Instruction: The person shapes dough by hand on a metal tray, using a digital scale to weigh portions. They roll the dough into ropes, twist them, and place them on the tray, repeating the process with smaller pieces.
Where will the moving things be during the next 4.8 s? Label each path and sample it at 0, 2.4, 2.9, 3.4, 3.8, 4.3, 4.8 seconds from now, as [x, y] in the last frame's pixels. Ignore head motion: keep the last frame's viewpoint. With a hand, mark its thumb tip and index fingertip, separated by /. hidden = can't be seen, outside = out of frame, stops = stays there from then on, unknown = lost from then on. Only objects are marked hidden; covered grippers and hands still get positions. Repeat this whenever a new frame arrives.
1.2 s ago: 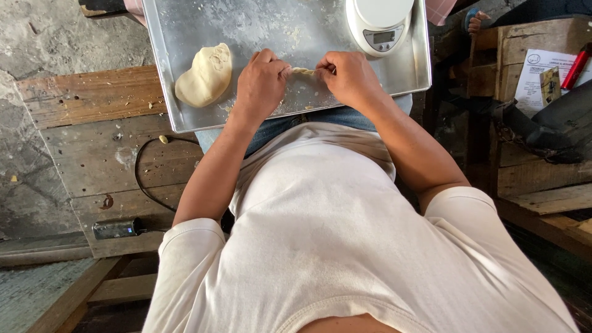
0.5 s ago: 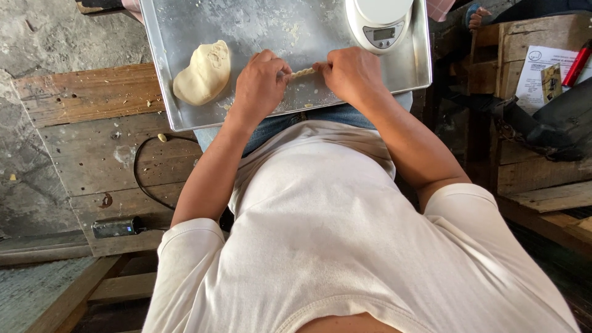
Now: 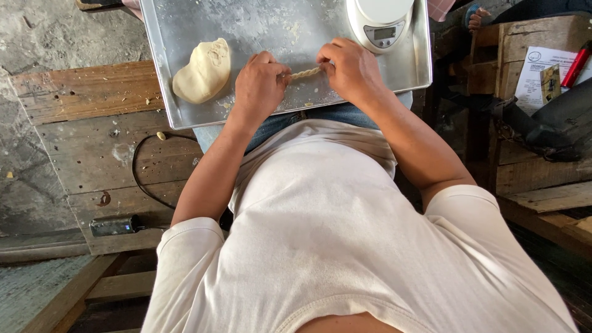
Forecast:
twisted dough rope: [304, 73] hidden hidden hidden outside stops
left hand: [286, 75]/[288, 71] outside outside outside [244, 65]/[220, 28] [229, 59]/[219, 44] [224, 63]/[218, 49]

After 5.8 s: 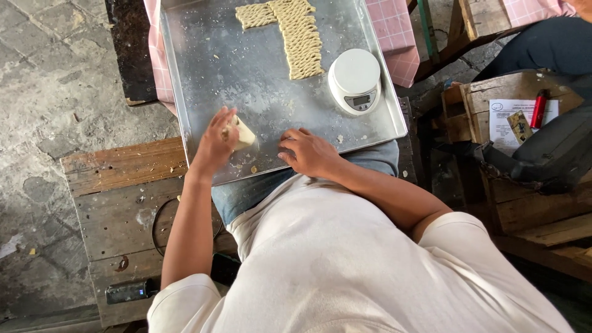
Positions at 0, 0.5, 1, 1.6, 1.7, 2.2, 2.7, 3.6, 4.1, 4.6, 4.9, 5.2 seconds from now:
lump of pale dough: [239, 135] [240, 138] [232, 128] [228, 141] [233, 140] [239, 132] [222, 136] [230, 140] [227, 127] [229, 136] [230, 134] [229, 131]
left hand: [239, 131]/[237, 112] [264, 140]/[249, 128] [239, 113]/[233, 117] [247, 130]/[235, 138] [256, 138]/[240, 130] [252, 121]/[241, 126] [235, 118]/[218, 115] [252, 149]/[239, 120] [237, 112]/[229, 123] [242, 120]/[228, 132] [253, 137]/[242, 129] [246, 117]/[237, 123]

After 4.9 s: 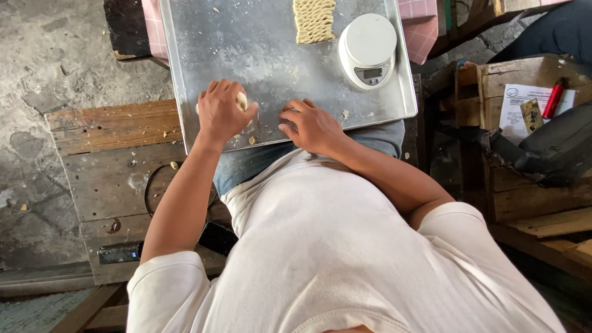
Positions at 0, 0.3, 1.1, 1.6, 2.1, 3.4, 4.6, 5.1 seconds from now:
lump of pale dough: [228, 102] [227, 98] [240, 92] [230, 80] [210, 96] [218, 88] [217, 86] [228, 94]
left hand: [253, 107]/[242, 97] [247, 84]/[237, 90] [267, 104]/[244, 72] [241, 73]/[238, 57] [198, 73]/[199, 91] [223, 74]/[217, 70] [230, 67]/[215, 70] [238, 74]/[226, 84]

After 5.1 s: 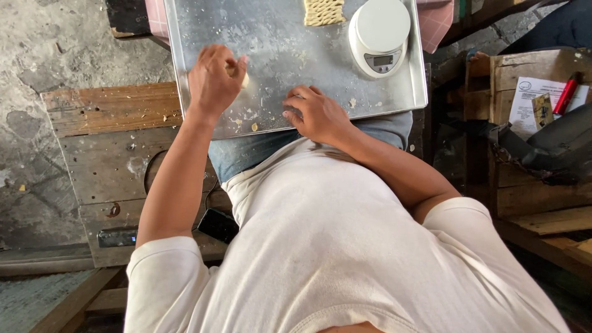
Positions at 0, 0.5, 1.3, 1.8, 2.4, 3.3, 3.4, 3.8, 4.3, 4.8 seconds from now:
lump of pale dough: [231, 77] [237, 80] [225, 90] [233, 97] [221, 71] [233, 68] [230, 68] [232, 75] [226, 73] [211, 54]
left hand: [242, 56]/[229, 66] [251, 81]/[242, 72] [223, 61]/[215, 80] [244, 100]/[234, 89] [229, 56]/[207, 71] [230, 44]/[220, 49] [230, 43]/[218, 50] [239, 51]/[226, 66] [253, 59]/[241, 65] [205, 16]/[210, 27]

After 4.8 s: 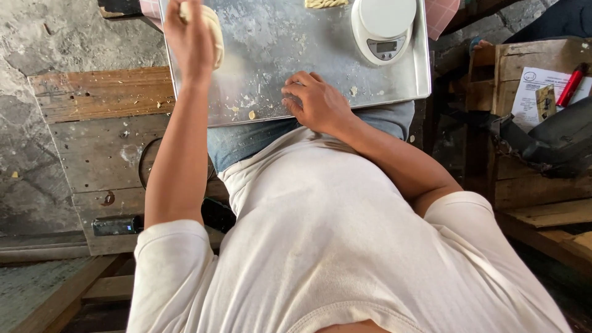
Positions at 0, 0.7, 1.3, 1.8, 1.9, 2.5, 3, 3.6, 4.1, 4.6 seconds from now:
lump of pale dough: [205, 35] [236, 68] [234, 52] [224, 69] [225, 69] [227, 76] [222, 77] [228, 65] [218, 65] [229, 79]
left hand: outside/[204, 5] [252, 58]/[240, 44] [240, 32]/[231, 32] [226, 33]/[206, 30] [242, 55]/[219, 47] [240, 89]/[220, 59] [230, 46]/[220, 66] [227, 22]/[224, 41] [204, 24]/[206, 42] [238, 66]/[232, 53]

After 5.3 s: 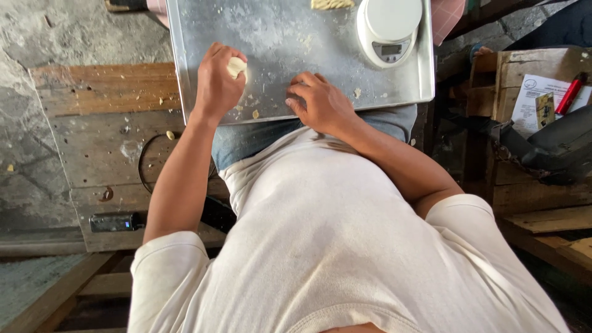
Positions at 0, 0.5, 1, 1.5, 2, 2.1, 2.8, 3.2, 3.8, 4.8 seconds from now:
lump of pale dough: [232, 68] [213, 49] [219, 63] [222, 73] [226, 70] [214, 53] [223, 56] [227, 52] [225, 50] [226, 66]
left hand: [238, 70]/[242, 61] [217, 37]/[210, 35] [238, 52]/[224, 62] [223, 87]/[226, 48] [242, 80]/[223, 55] [238, 60]/[206, 29] [227, 37]/[226, 38] [245, 60]/[230, 44] [253, 48]/[226, 45] [226, 39]/[228, 54]

